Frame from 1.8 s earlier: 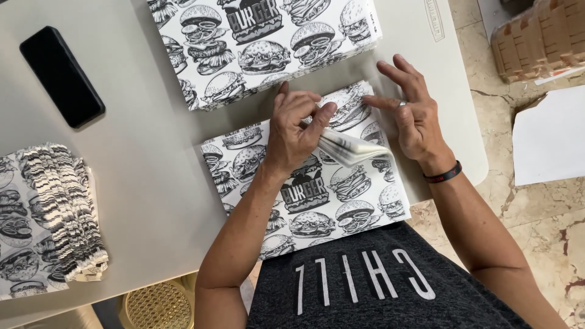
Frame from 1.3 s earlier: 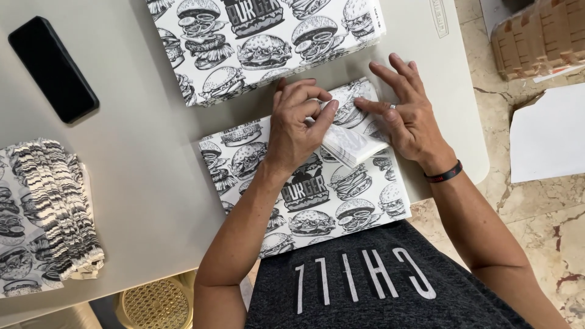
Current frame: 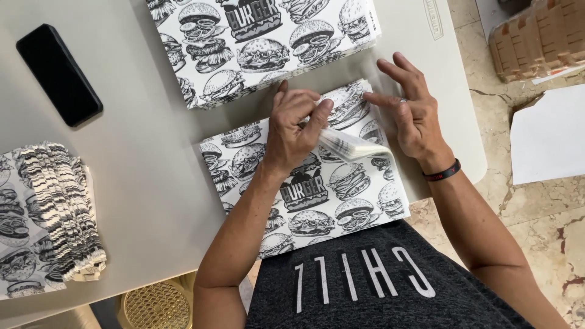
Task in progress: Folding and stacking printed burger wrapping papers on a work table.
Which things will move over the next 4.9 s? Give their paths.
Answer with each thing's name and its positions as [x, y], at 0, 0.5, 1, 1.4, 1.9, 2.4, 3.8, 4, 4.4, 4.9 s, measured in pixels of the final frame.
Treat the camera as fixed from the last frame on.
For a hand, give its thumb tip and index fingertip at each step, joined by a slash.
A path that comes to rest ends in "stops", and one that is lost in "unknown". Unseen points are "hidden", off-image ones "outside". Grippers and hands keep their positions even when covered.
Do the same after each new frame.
batch of burger-print wrapping papers: [307, 176] [306, 176] [308, 178] [307, 176] [308, 177] [307, 176] [308, 178] [308, 181] [304, 191] [286, 197]
left hand: [327, 108]/[321, 124] [334, 108]/[323, 125] [332, 108]/[320, 125] [332, 108]/[320, 125] [331, 108]/[321, 124] [332, 107]/[320, 125] [337, 105]/[316, 130] [335, 107]/[321, 124] [324, 129]/[336, 113] [206, 194]/[164, 181]
right hand: [402, 106]/[366, 98] [378, 114]/[351, 106] [393, 107]/[363, 99] [378, 112]/[353, 105] [397, 107]/[364, 101] [378, 118]/[349, 110] [387, 128]/[352, 105] [426, 140]/[411, 64] [373, 158]/[363, 150] [355, 150]/[343, 145]

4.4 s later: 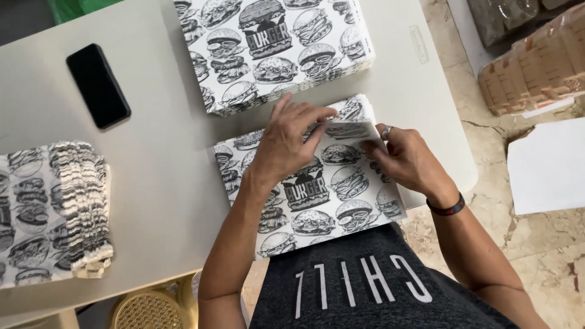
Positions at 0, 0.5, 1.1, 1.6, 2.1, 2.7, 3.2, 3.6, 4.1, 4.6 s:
batch of burger-print wrapping papers: [308, 183] [290, 193] [313, 194] [276, 81] outside [272, 13] [270, 9] [270, 13] [269, 13] [273, 40]
left hand: [327, 126]/[337, 111] [218, 185]/[180, 173] [197, 235]/[188, 233] [196, 136]/[196, 131] [199, 34]/[194, 20] [209, 49]/[182, 30] [224, 113]/[188, 62] [223, 113]/[188, 64] [224, 114]/[189, 64] [218, 122]/[170, 69]
right hand: [371, 154]/[362, 148] [355, 146]/[344, 142] [428, 178]/[419, 167] [393, 38]/[380, 41] outside outside outside outside outside unknown

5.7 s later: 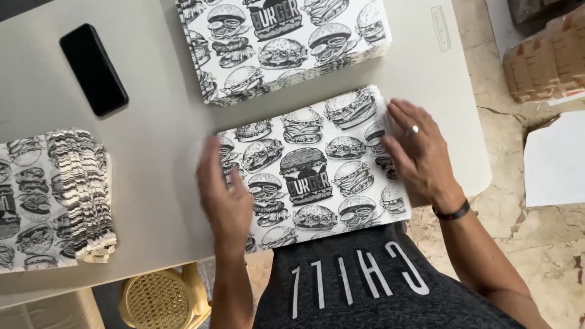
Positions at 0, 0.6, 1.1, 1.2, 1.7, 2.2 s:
left hand: [240, 169]/[226, 137] [340, 109]/[332, 99] [338, 99]/[331, 89] stops
right hand: [381, 139]/[389, 104] [391, 117]/[393, 102] unknown

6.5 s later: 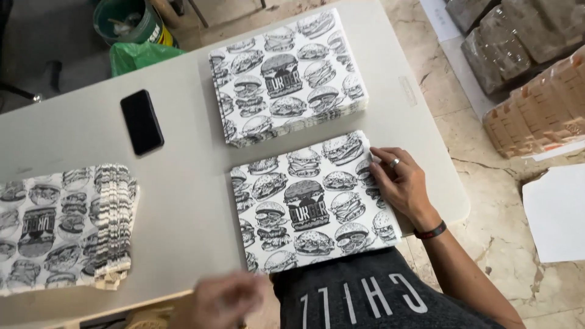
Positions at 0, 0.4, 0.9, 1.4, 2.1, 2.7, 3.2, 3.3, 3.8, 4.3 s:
right hand: [372, 166]/[372, 150] [376, 171]/[378, 157] [381, 160]/[384, 144] [364, 166]/[372, 139] [355, 167]/[358, 140] [368, 158]/[360, 144] [389, 147]/[369, 129] [388, 147]/[367, 132] [368, 151]/[357, 142] [369, 151]/[353, 146]

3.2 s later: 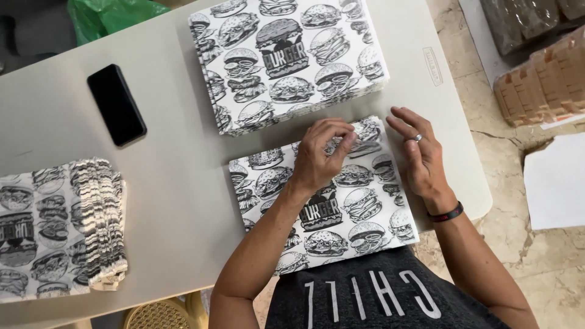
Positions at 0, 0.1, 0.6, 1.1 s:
left hand: [356, 138]/[352, 139] [356, 141]/[353, 145] [344, 141]/[351, 149] [346, 137]/[350, 139]
right hand: [412, 143]/[388, 117] [411, 142]/[386, 121] [386, 145]/[371, 131] [388, 146]/[367, 136]

